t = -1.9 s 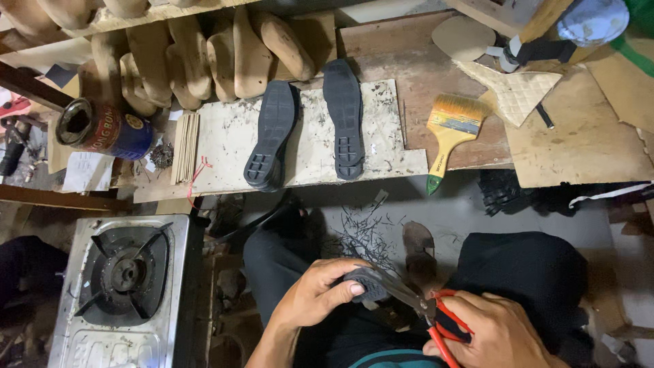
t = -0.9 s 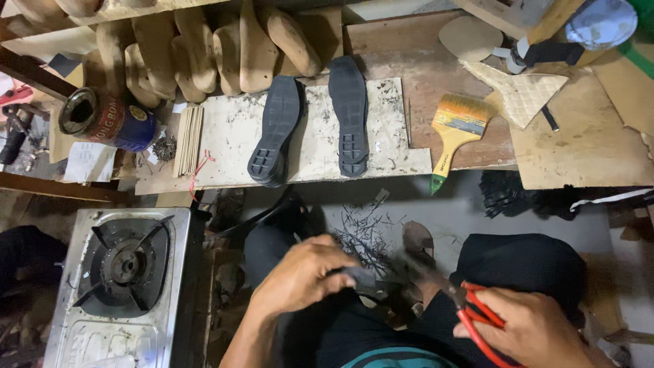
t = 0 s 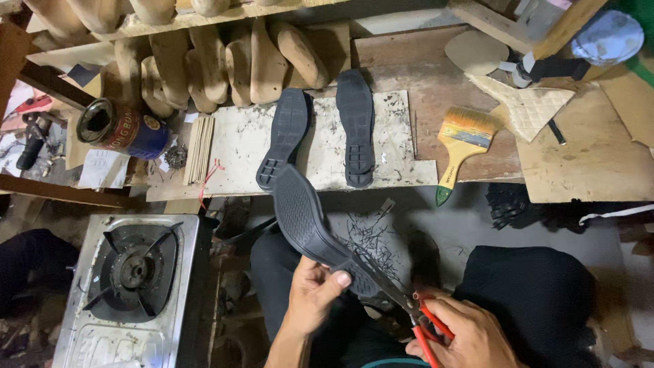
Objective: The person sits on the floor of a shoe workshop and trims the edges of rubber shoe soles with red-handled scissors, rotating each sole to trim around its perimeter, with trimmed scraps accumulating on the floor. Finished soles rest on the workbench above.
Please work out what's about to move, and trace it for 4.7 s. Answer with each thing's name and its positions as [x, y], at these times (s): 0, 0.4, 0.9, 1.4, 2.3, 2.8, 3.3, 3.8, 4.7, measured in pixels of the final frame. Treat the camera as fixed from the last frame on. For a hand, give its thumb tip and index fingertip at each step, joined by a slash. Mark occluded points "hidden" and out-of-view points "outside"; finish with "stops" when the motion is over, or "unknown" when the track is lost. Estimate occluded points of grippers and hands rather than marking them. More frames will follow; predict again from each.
red-handled scissors: [412, 309] [420, 311] [416, 319] [417, 318] [418, 313] [423, 320] [426, 312] [423, 311] [427, 305]
black rubber shoe sole: [319, 237] [340, 251] [348, 261] [340, 252] [333, 252] [373, 273] [384, 279] [375, 280] [384, 294]
left hand: [346, 278]/[340, 246] [359, 286]/[350, 246] [342, 276]/[350, 252] [349, 271]/[345, 247] [345, 263]/[338, 236] [380, 286]/[377, 254] [386, 292]/[385, 261] [377, 294]/[380, 265] [384, 310]/[392, 287]
right hand: [412, 343]/[420, 301] [421, 333]/[420, 310] [415, 355]/[420, 329] [416, 353]/[417, 329] [416, 343]/[416, 319] [420, 333]/[413, 315] [422, 337]/[416, 320] [425, 337]/[420, 326] [422, 334]/[426, 317]

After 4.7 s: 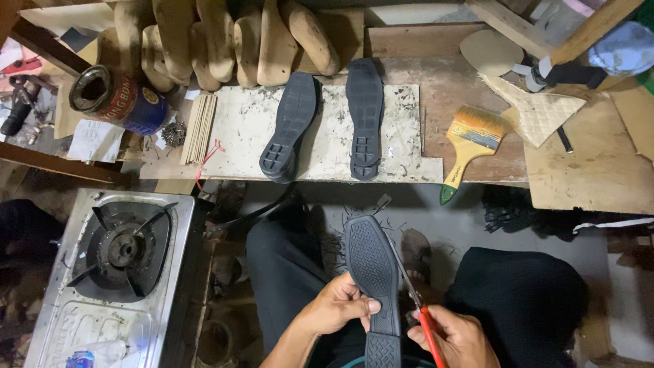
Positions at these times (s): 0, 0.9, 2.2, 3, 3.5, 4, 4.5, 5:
red-handled scissors: [418, 302] [419, 296] [422, 289] [415, 299] [414, 295] [413, 294] [426, 270] [408, 298]
black rubber shoe sole: [378, 288] [381, 291] [343, 227] [292, 121] stops
black rubber shoe sole: [365, 112] [365, 112] [365, 112] [365, 112] [365, 112] [364, 112] [391, 244] [373, 264]
left hand: [377, 305]/[386, 282] [374, 299]/[384, 275] [332, 230]/[324, 203] [292, 158]/[285, 140] [302, 159]/[285, 122] [371, 148]/[348, 130] [384, 246]/[387, 219] [370, 258]/[368, 231]
right hand: [411, 330]/[415, 314] [414, 324]/[413, 302] [411, 311]/[417, 288] [400, 314]/[405, 312] [405, 314]/[410, 311] [401, 312]/[406, 308] [418, 291]/[415, 289] [404, 323]/[405, 311]

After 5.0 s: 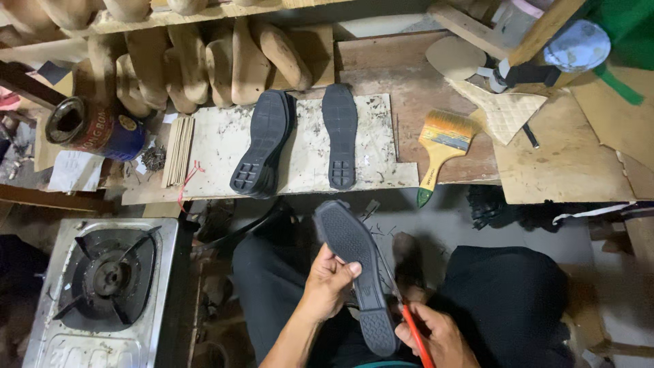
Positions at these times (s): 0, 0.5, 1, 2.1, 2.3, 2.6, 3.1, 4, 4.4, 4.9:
red-handled scissors: [401, 302] [402, 295] [410, 300] [399, 305] [393, 295] [390, 288] [400, 296] [413, 304] [413, 314] [418, 324]
black rubber shoe sole: [359, 271] [366, 278] [366, 285] [349, 262] [357, 279] [363, 275] [358, 278] [353, 275] [347, 288] [340, 295]
left hand: [358, 265]/[354, 238] [368, 278]/[364, 248] [367, 283]/[366, 250] [337, 260]/[341, 246] [342, 267]/[346, 253] [348, 271]/[352, 257] [345, 273]/[350, 258] [342, 274]/[349, 259] [336, 282]/[344, 271] [329, 290]/[339, 281]
right hand: [399, 328]/[399, 315] [407, 318]/[396, 307] [404, 325]/[406, 313] [397, 335]/[395, 309] [389, 330]/[397, 303] [379, 314]/[393, 291] [389, 326]/[399, 309] [412, 338]/[418, 318] [416, 352]/[420, 328] [430, 365]/[439, 354]

